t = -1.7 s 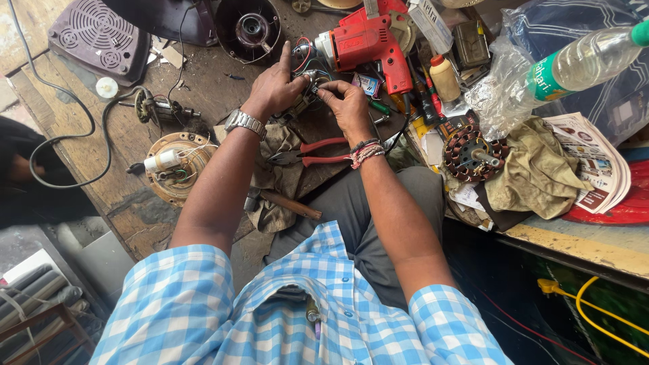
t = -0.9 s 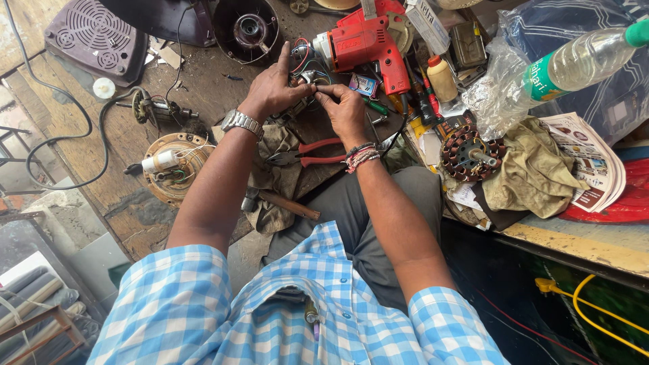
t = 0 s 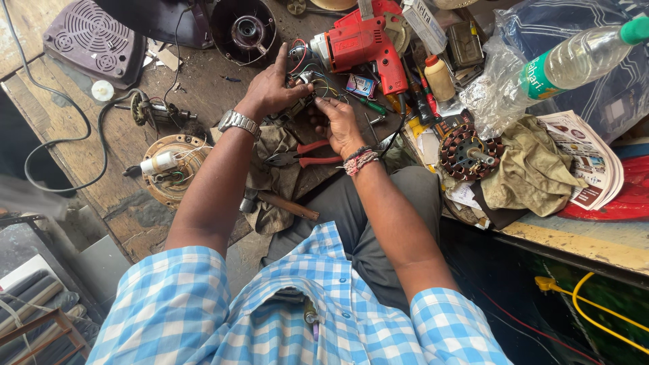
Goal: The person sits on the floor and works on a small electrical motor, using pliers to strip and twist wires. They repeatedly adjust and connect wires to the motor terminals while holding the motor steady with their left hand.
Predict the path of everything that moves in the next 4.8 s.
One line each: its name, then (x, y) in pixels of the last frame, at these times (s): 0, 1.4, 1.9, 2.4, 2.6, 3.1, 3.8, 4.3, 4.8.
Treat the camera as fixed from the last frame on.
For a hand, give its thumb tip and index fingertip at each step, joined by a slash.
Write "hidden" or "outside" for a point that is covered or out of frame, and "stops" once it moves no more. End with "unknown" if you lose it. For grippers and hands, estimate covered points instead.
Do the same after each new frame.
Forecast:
right hand: (315, 96)/(313, 97) (317, 104)/(320, 97) (317, 93)/(315, 93) (320, 105)/(329, 98) (319, 105)/(325, 96) (316, 102)/(320, 96) stops

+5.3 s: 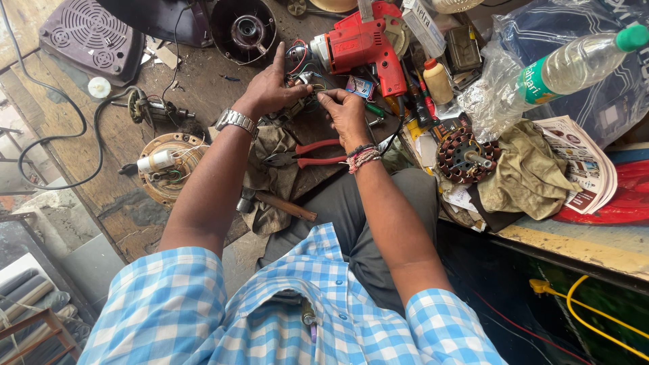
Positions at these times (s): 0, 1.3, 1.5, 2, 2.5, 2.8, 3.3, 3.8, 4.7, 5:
small electric motor with coloured wires: (298, 90) (298, 87) (298, 87) (296, 87) (296, 87) (295, 89) (296, 88) (296, 88) (291, 88) (286, 98)
left hand: (313, 91)/(279, 37) (308, 87)/(276, 38) (309, 91)/(275, 36) (299, 104)/(277, 33) (299, 104)/(276, 36) (298, 105)/(276, 38) (301, 105)/(278, 37) (299, 104)/(279, 37) (296, 102)/(267, 45) (324, 98)/(324, 87)
right hand: (318, 94)/(318, 96) (372, 98)/(373, 98) (368, 99)/(369, 98) (332, 109)/(334, 102) (321, 93)/(322, 96) (344, 85)/(344, 90) (339, 107)/(338, 101) (343, 95)/(339, 86) (330, 93)/(330, 92) (331, 100)/(329, 100)

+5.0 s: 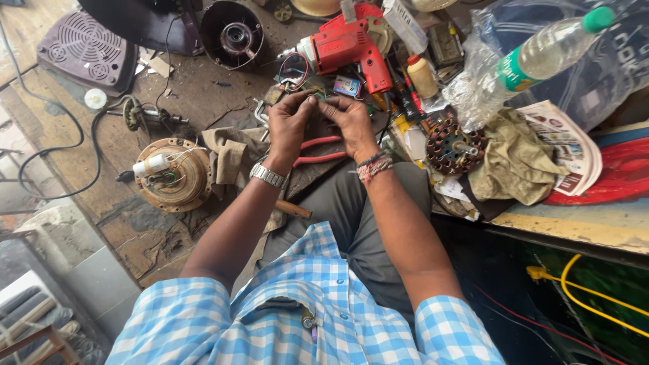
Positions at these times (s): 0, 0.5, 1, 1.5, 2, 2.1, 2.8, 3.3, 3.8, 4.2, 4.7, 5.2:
red-handled pliers: (301, 154) (300, 155) (320, 161) (351, 126) (338, 127) (338, 127) (345, 122) (340, 124) (339, 124) (337, 124) (353, 128) (314, 176)
left hand: (314, 100)/(315, 90) (301, 84)/(305, 80) (311, 88)/(314, 86) (317, 89)/(314, 84) (314, 89)/(311, 84) (314, 89)/(312, 84) (317, 87)/(316, 81) (316, 87)/(314, 82) (315, 90)/(314, 85) (311, 90)/(310, 85) (311, 85)/(310, 79) (318, 96)/(315, 89)
right hand: (322, 101)/(320, 102) (320, 167)/(317, 148) (338, 178)/(329, 167) (342, 159)/(340, 143) (332, 161)/(331, 140) (332, 160)/(330, 141) (342, 153)/(341, 143) (335, 154)/(332, 141) (332, 151)/(343, 147) (333, 148)/(335, 145) (349, 155)/(356, 142) (337, 198)/(331, 176)

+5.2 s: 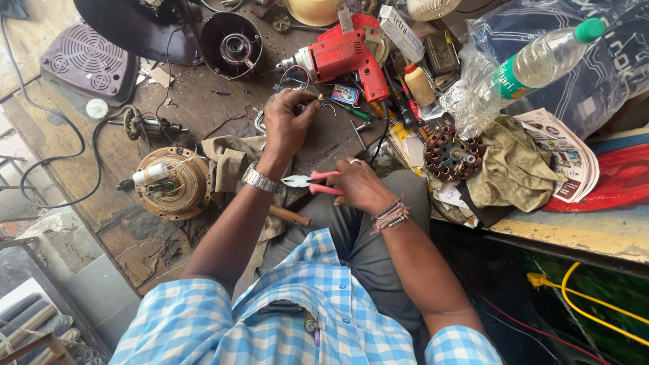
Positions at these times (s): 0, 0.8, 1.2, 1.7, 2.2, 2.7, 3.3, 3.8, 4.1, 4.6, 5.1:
small electric motor with coloured wires: (273, 105) (285, 106) (288, 109) (293, 110) stops
left hand: (317, 104)/(314, 97) (305, 112)/(275, 77) (306, 130)/(268, 76) (299, 133)/(279, 89) (310, 134)/(275, 82) stops
right hand: (337, 205)/(330, 183) (347, 99)/(347, 92) (340, 112)/(341, 107) (322, 112)/(322, 108) (320, 108)/(321, 104) (319, 112)/(323, 111) (319, 117)/(325, 115) (318, 115)/(325, 115) (319, 124)/(325, 120) (316, 124)/(324, 124) (319, 116)/(322, 113)

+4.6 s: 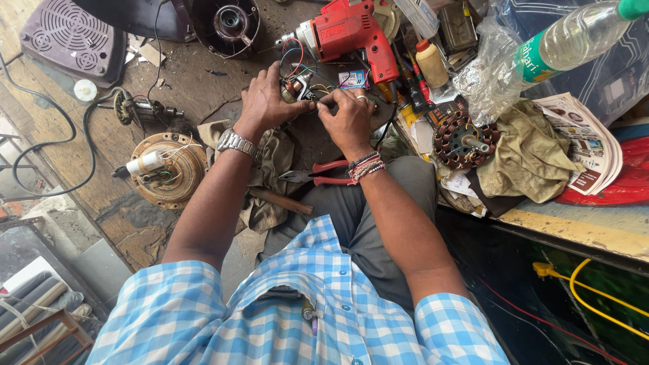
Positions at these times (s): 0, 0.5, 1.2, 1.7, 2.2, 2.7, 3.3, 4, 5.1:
right hand: (318, 105)/(327, 105) (322, 97)/(325, 93) (324, 92)/(323, 91) (320, 91)/(323, 82) (317, 90)/(318, 83) (321, 102)/(323, 95) (326, 109)/(328, 102) (320, 103)/(325, 100) (318, 102)/(325, 102)

